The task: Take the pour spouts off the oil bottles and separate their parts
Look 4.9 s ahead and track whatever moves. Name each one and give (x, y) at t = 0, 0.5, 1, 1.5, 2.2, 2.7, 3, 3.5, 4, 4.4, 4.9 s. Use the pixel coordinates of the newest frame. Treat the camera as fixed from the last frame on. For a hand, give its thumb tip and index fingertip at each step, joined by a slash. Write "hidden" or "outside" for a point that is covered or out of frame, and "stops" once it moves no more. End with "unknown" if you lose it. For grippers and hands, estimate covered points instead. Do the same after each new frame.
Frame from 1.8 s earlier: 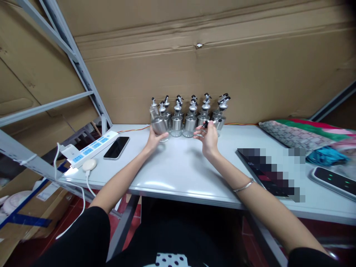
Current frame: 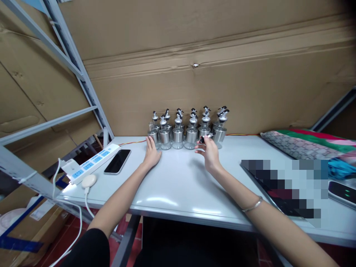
silver pour spout: (206, 137) (206, 137) (200, 141) (182, 154) (180, 164) (176, 159) (177, 159) (177, 158) stops
black round spout stopper: (202, 139) (202, 140) (195, 144) (178, 157) (175, 160) (173, 161) hidden hidden hidden (176, 158) hidden
left hand: (160, 152)/(151, 136) (163, 152)/(161, 138) (161, 152)/(163, 138) (185, 162)/(184, 148) (183, 165)/(181, 163) (183, 161)/(177, 161) (183, 162)/(177, 163) (183, 161)/(177, 165) (184, 160)/(178, 162) (183, 158)/(182, 157) (182, 160)/(182, 159)
right hand: (203, 134)/(201, 139) (203, 134)/(201, 139) (195, 140)/(195, 141) (181, 152)/(181, 153) (182, 157)/(184, 162) (193, 152)/(191, 156) (197, 153)/(192, 155) (186, 155)/(184, 156) (182, 156)/(188, 162) (183, 152)/(189, 159) (181, 155)/(186, 163)

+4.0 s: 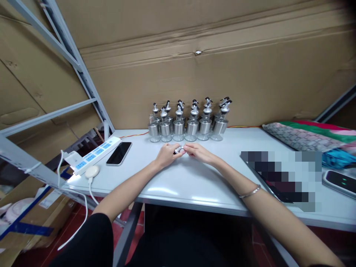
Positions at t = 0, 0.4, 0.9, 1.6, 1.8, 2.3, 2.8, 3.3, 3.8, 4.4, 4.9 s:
left hand: (184, 152)/(179, 154) (184, 150)/(183, 148) (182, 151)/(183, 150) (182, 153)/(184, 153) (182, 153)/(184, 152) (183, 154)/(184, 153) (184, 150)/(181, 148) (184, 151)/(183, 149) (185, 146)/(184, 149) (179, 147)/(179, 147) (180, 150)/(181, 149)

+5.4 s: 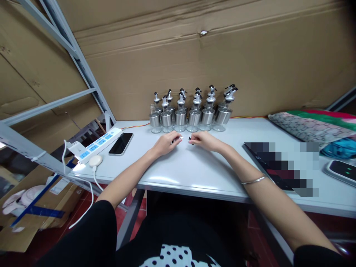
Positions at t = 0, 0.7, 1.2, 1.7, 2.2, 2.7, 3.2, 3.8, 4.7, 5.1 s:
small black spout cap: (190, 141) (194, 150) stops
left hand: (181, 140)/(182, 139) (181, 139)/(181, 138) (183, 138)/(178, 135) (185, 143)/(182, 135) (186, 146)/(187, 136) (185, 142)/(186, 131) (181, 142)/(183, 135) (184, 141)/(185, 132) (180, 146)/(183, 137) (180, 145)/(183, 138)
right hand: (188, 142)/(195, 144) (195, 138)/(191, 140) (185, 136)/(183, 136) (182, 137)/(184, 135) (183, 141)/(187, 138) (182, 136)/(185, 134) (181, 140)/(181, 138) (182, 136)/(184, 139) (181, 142)/(181, 142) (182, 142)/(181, 142)

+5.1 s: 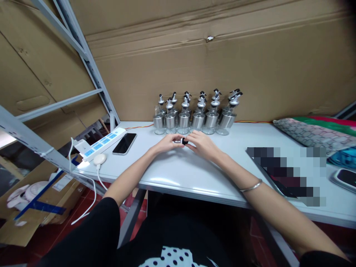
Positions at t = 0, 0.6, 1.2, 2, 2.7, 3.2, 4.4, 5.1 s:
silver pour spout: (180, 141) (181, 138) (179, 137) (179, 137) (178, 136) (174, 137) stops
black round spout stopper: (185, 141) (185, 138) (184, 138) (184, 138) (185, 136) (178, 155) stops
left hand: (184, 147)/(187, 140) (185, 145)/(186, 136) (183, 144)/(184, 135) (184, 144)/(184, 135) (183, 139)/(184, 136) (177, 142)/(178, 133) (174, 116)/(167, 103) (172, 100)/(162, 90)
right hand: (185, 144)/(185, 144) (185, 141)/(187, 141) (185, 141)/(184, 142) (186, 139)/(187, 137) (189, 138)/(186, 136) (180, 155)/(176, 152) (194, 142)/(189, 141) (191, 137)/(187, 132)

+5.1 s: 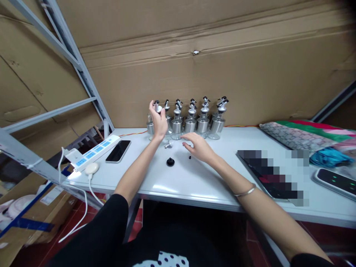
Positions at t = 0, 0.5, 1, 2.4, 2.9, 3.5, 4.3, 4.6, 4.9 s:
glass oil bottle with steel sleeve: (165, 129) (191, 143) (204, 176) (189, 141) (190, 137) (165, 123) (164, 128) stops
silver pour spout: (158, 108) (199, 120) (200, 136) (183, 115) (174, 113) (159, 107) (160, 115) (149, 114) (151, 114)
black spout lever: (156, 102) (173, 111) (202, 127) (179, 110) (174, 107) (157, 104) hidden hidden hidden
left hand: (164, 108)/(154, 99) (220, 123)/(212, 114) (214, 145)/(229, 143) (192, 112)/(191, 111) (187, 119)/(184, 119) (166, 109)/(165, 109) (163, 117)/(163, 112) (153, 119)/(151, 113) (154, 119)/(153, 113)
right hand: (183, 143)/(179, 139) (180, 148)/(182, 131) unknown

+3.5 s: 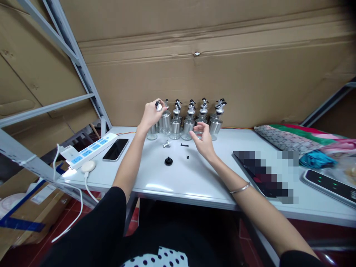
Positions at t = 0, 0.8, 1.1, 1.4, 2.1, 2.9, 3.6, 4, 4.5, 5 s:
silver pour spout: (159, 106) (159, 114) (149, 113) (150, 113) (177, 135) (179, 144) (182, 145) (172, 136) (170, 135) (170, 134)
black spout lever: (157, 103) hidden hidden hidden (176, 130) (182, 139) (190, 140) (187, 144) (185, 149) (185, 148)
left hand: (166, 109)/(165, 109) (162, 116)/(162, 111) (152, 118)/(151, 112) (153, 118)/(152, 112) (187, 140)/(178, 134) (184, 150)/(177, 150) (185, 151)/(180, 148) (178, 141)/(171, 139) (176, 140)/(169, 138) (176, 139)/(169, 137)
right hand: (191, 132)/(197, 124) (189, 134)/(194, 126) (189, 134)/(193, 126) (188, 135)/(192, 127) (190, 133)/(191, 128) (181, 145)/(180, 136) (193, 134)/(189, 141) (188, 142)/(187, 144) (188, 149)/(186, 152) (186, 150)/(184, 148)

